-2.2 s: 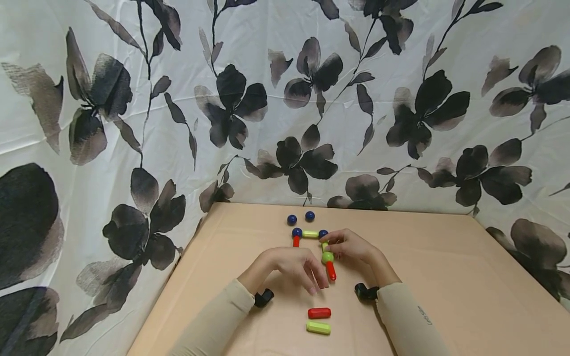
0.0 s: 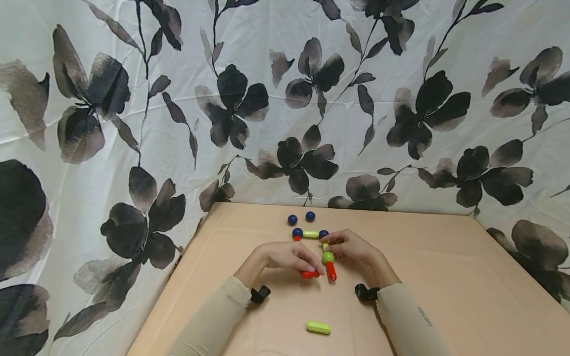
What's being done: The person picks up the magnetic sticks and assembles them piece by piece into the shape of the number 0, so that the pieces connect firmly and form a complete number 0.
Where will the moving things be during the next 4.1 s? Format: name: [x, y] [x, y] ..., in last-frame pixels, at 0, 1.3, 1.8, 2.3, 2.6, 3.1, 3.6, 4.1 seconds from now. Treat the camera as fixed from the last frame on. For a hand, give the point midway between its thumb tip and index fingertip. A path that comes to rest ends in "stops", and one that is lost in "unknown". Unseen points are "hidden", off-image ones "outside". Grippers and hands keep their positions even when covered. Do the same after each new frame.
red magnetic stick: [311, 274] [294, 269] stops
left hand: [317, 274] [298, 273] [299, 273] [300, 260] [293, 225] [287, 219] [296, 218] [295, 223]

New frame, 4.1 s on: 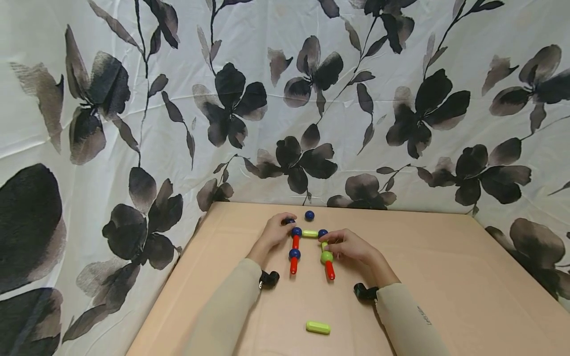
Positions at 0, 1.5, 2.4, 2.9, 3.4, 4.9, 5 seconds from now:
blue magnetic ball: [289, 221] [294, 244] [296, 270] [295, 275] [293, 277] [292, 282] [292, 282]
left hand: [294, 221] [293, 245] [298, 272] [296, 280] [294, 282] [297, 250] [297, 250]
right hand: [320, 247] [320, 247] [321, 247] [321, 247] [320, 248] [321, 225] [320, 224]

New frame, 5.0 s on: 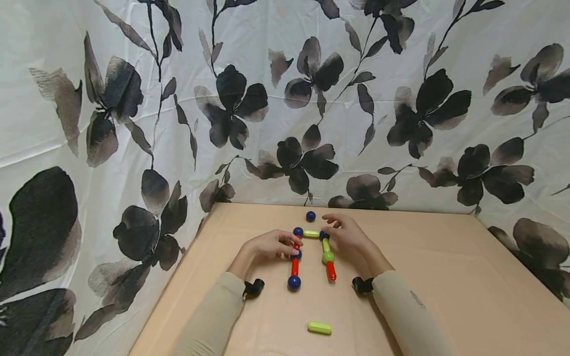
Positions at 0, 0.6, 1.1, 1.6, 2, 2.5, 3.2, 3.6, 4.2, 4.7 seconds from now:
blue magnetic ball: [311, 217] [311, 217] [310, 216] [309, 216] [311, 219] [312, 220] [316, 223] [320, 229] [322, 240] [322, 252]
right hand: [322, 224] [314, 215] [307, 213] [303, 216] [305, 222] [305, 223] [309, 224] [315, 232] [318, 243] [318, 255]

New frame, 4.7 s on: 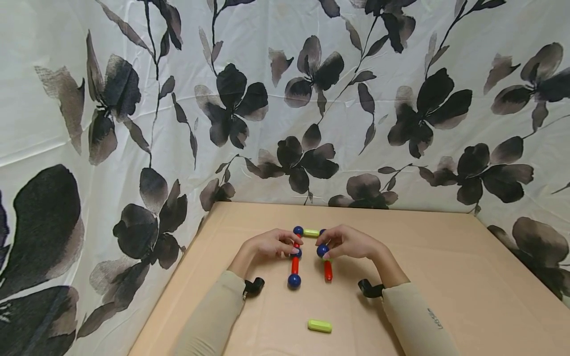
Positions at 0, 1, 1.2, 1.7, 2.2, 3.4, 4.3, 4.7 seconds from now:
blue magnetic ball: [322, 251] [325, 278] [327, 282] stops
left hand: [297, 249] [297, 251] [297, 250] [297, 251] [297, 250] [297, 250] [298, 247] [314, 265]
right hand: [319, 254] [322, 281] [323, 284] [325, 285] [321, 252] stops

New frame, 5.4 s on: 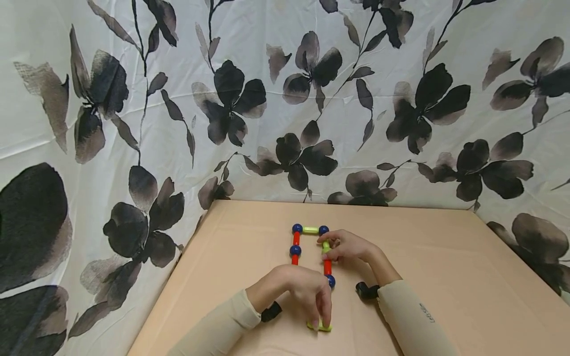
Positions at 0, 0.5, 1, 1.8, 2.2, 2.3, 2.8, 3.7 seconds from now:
lime green magnetic stick: [319, 326] [321, 320] [311, 278] stops
left hand: [321, 329] [320, 331] [311, 287] [312, 286] [312, 287] [313, 288] [307, 250] unknown

